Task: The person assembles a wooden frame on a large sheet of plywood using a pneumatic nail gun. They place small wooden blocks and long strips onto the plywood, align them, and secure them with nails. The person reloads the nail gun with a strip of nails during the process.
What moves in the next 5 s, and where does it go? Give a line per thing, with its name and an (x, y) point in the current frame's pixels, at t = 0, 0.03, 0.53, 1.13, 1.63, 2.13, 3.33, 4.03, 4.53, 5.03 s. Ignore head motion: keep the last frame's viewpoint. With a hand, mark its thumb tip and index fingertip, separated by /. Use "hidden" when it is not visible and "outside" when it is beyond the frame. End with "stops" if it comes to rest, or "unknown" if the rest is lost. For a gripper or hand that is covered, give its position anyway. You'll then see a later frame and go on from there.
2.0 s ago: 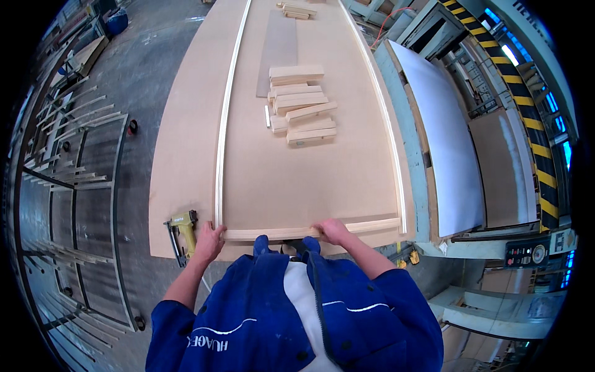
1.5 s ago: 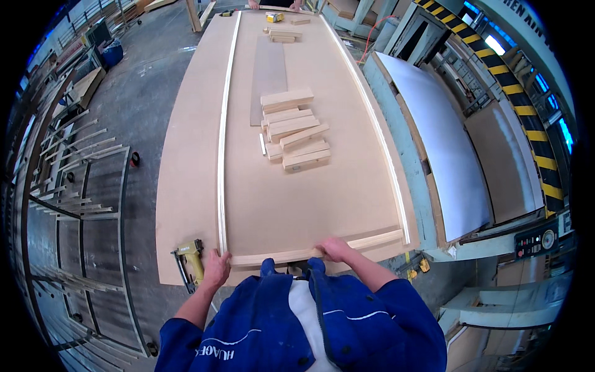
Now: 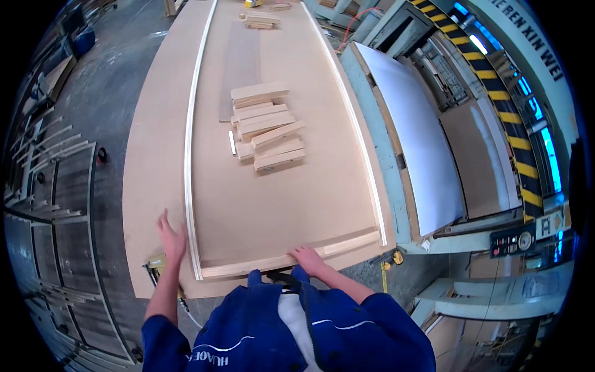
short wooden block: (259, 89) (259, 89) (259, 89) (243, 93) (284, 183) (267, 222) (243, 250) (237, 258) stops
short wooden block: hidden hidden hidden (234, 97) (279, 176) (267, 216) (263, 223) stops
medium-length wooden crosspiece: (294, 259) (294, 259) (294, 259) (294, 259) (294, 259) (294, 259) (294, 259) (294, 259) (294, 259) (277, 261)
left hand: (180, 225)/(164, 210) (175, 220)/(160, 206) (165, 205)/(150, 200) (167, 206)/(152, 202) (169, 201)/(153, 196) (241, 234)/(235, 219) (210, 257)/(205, 257) (209, 282)/(203, 253) stops
right hand: (295, 267)/(290, 253) (296, 266)/(290, 252) (273, 128)/(270, 114) (252, 100)/(246, 84) (318, 167)/(321, 161) (297, 207)/(301, 209) (277, 245)/(277, 235) (279, 248)/(269, 241) (276, 260)/(267, 244) (301, 262)/(291, 251)

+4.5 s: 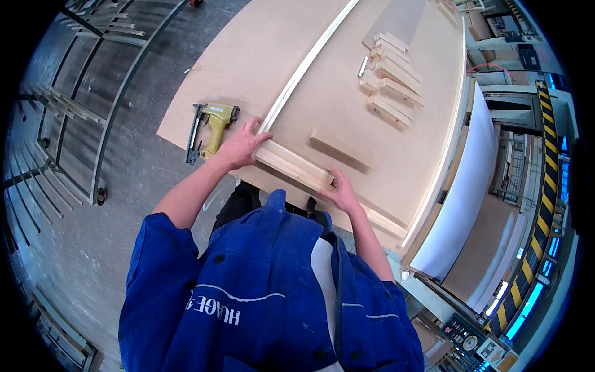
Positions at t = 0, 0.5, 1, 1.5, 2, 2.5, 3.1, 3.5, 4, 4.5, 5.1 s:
yellow-green pneumatic nail gun: (213, 125) (213, 125) (213, 125) (213, 117) (231, 166) (239, 165) (236, 168) (238, 169) (239, 157) (244, 157) (237, 153)
left hand: (251, 161)/(271, 136) (248, 160)/(269, 135) (252, 160)/(268, 131) (216, 138)/(203, 117) (235, 177)/(229, 171) (243, 176)/(236, 172) (239, 180)/(233, 176) (240, 179)/(236, 174) (243, 169)/(237, 165) (246, 169)/(241, 164) (229, 162)/(231, 152)
right hand: (326, 188)/(328, 169) (341, 206)/(340, 191) (337, 206)/(342, 187) (260, 167)/(268, 132) (252, 164)/(259, 129) (249, 164)/(260, 130) (250, 164)/(259, 130) (250, 163)/(260, 129) (252, 163)/(267, 133) (251, 164)/(265, 139) (301, 172)/(311, 158)

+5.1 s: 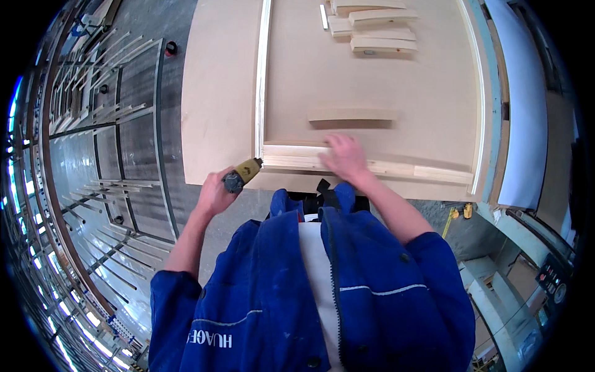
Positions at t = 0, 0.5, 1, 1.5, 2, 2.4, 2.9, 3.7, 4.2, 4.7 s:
yellow-green pneumatic nail gun: (241, 175) (272, 163) (272, 165) (273, 164) (307, 167) (308, 167) (241, 198) (269, 199) (375, 211) (375, 199)
long wooden strip: (471, 33) (471, 33) (471, 33) (471, 33) (471, 33) (471, 33) (471, 33) (471, 33) (498, 58) (495, 53)
left hand: (241, 184)/(239, 175) (260, 171)/(262, 161) (257, 174)/(264, 160) (263, 174)/(265, 164) (292, 175)/(293, 163) (295, 175)/(294, 166) (250, 205)/(243, 202) (277, 203)/(270, 196) (365, 215)/(353, 205) (370, 210)/(355, 195)
right hand: (319, 158)/(324, 139) (340, 156)/(348, 147) (339, 157)/(347, 147) (339, 156)/(347, 146) (338, 156)/(345, 146) (338, 156)/(346, 144) (343, 155)/(349, 140) (399, 186)/(411, 175) (458, 189)/(472, 176) (457, 182)/(469, 167)

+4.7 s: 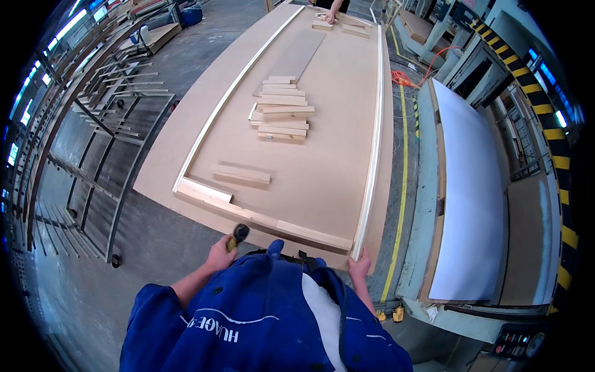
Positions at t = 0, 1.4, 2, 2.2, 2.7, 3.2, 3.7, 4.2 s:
yellow-green pneumatic nail gun: (238, 236) (190, 181) stops
short wooden block: (242, 175) (244, 180) (334, 175) (359, 183) (377, 208) (340, 217) (308, 211) (306, 207)
medium-length wooden crosspiece: (258, 219) (258, 219) (258, 219) (258, 219) (258, 219) (258, 219) (258, 219) (267, 227)
long wooden strip: (377, 126) (369, 100) (385, 126) (420, 118) (420, 118) (420, 118) (402, 114) (409, 112)
left hand: (236, 249)/(230, 237) (242, 185)/(247, 179) (332, 186)/(331, 171) (353, 193)/(356, 175) (369, 219)/(372, 202) (313, 205)/(310, 205) (282, 208)/(276, 207) (303, 237)/(288, 221)
right hand: (350, 258)/(366, 246) (353, 242)/(368, 236) (356, 239)/(364, 228) (371, 219)/(376, 204) (397, 194)/(391, 195) (372, 217)/(368, 215) (343, 234)/(361, 217) (355, 247)/(373, 228)

